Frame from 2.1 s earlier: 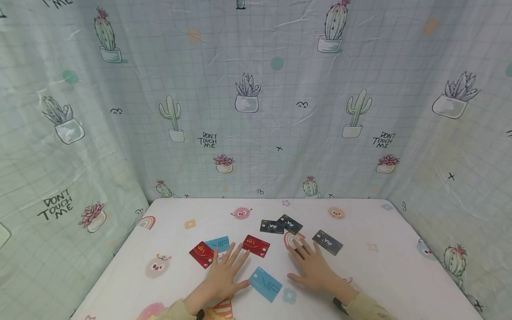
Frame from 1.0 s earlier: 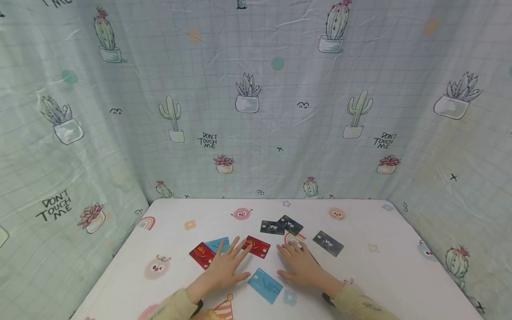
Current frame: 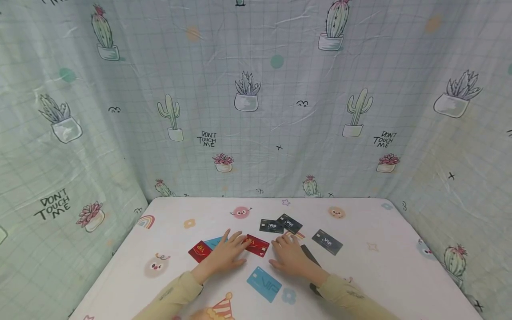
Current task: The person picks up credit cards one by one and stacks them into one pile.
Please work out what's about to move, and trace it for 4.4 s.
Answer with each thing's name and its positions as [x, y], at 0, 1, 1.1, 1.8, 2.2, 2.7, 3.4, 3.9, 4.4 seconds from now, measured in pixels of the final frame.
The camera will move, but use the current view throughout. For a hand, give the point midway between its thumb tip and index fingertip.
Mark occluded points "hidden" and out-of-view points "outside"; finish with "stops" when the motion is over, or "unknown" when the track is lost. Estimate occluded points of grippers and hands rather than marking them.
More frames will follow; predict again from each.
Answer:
red VIP card: [255, 245] [255, 245] [255, 245] [254, 246] [254, 246] [254, 247] [259, 246] [265, 245] [270, 248]
left hand: [247, 252] [248, 245] [249, 244] [250, 245] [251, 246] [250, 248] [254, 248] [258, 249] [262, 253]

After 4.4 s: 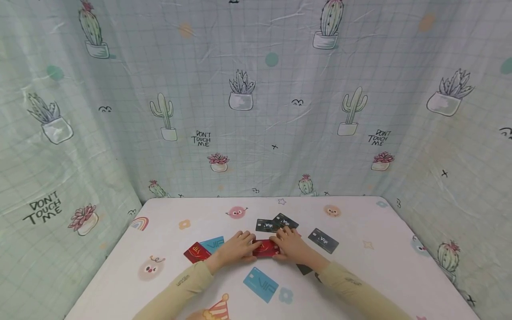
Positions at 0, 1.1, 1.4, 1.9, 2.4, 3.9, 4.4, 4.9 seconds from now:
left hand: [258, 252] [259, 259] [259, 258] [259, 258] [258, 257] [254, 264] [251, 273] [250, 281]
right hand: [269, 249] [274, 255] [274, 255] [274, 255] [274, 254] [276, 254] [275, 258] [273, 266]

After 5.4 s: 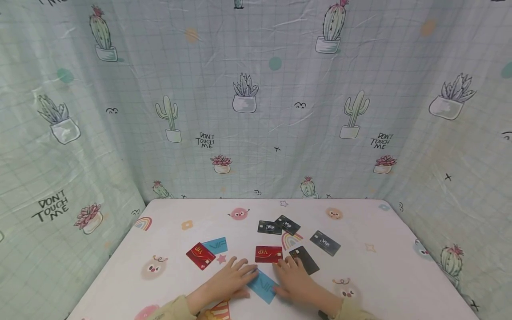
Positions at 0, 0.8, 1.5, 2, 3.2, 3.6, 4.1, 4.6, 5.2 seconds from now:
light blue VIP card: [262, 285] [262, 286] [262, 286] [262, 287] [264, 284] [265, 281] [266, 276] [268, 271] [269, 264]
left hand: [254, 286] [256, 284] [257, 286] [258, 288] [258, 286] [258, 283] [259, 279] [260, 273] [260, 267]
right hand: [271, 279] [266, 292] [268, 294] [269, 294] [270, 289] [271, 285] [272, 279] [273, 272] [274, 266]

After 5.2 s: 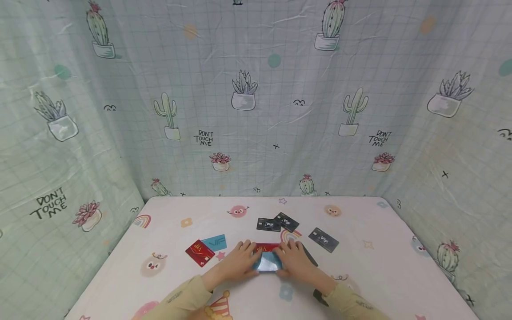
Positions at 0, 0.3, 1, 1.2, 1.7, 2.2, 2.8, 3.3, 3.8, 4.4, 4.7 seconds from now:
light blue VIP card: [268, 261] [268, 258] [270, 251] stops
left hand: [260, 264] [260, 260] [261, 253] stops
right hand: [273, 263] [273, 259] [274, 253] stops

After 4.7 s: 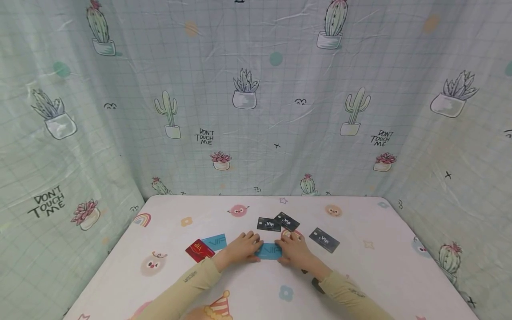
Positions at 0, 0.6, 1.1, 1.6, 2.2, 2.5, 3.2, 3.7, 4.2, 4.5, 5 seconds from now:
left hand: [261, 253] [260, 248] [257, 240] [257, 231] [272, 225] [276, 223] stops
right hand: [274, 252] [279, 246] [284, 240] [286, 231] stops

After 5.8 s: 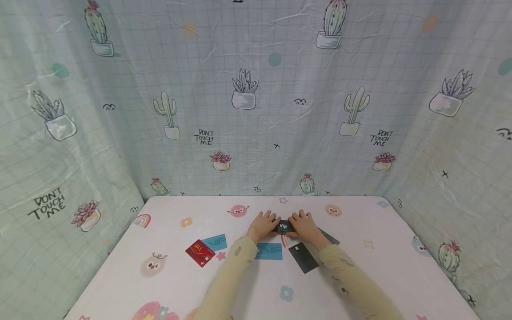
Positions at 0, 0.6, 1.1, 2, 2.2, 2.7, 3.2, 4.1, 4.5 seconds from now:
black VIP card: [283, 226] [283, 226] [283, 227] [280, 232] [279, 234] [278, 240] [274, 244] stops
left hand: [277, 227] [277, 226] [276, 228] [274, 233] [273, 235] [271, 241] [265, 246] [262, 247] [261, 248]
right hand: [287, 229] [286, 228] [286, 228] [284, 233] [284, 235] [282, 241] [279, 245] stops

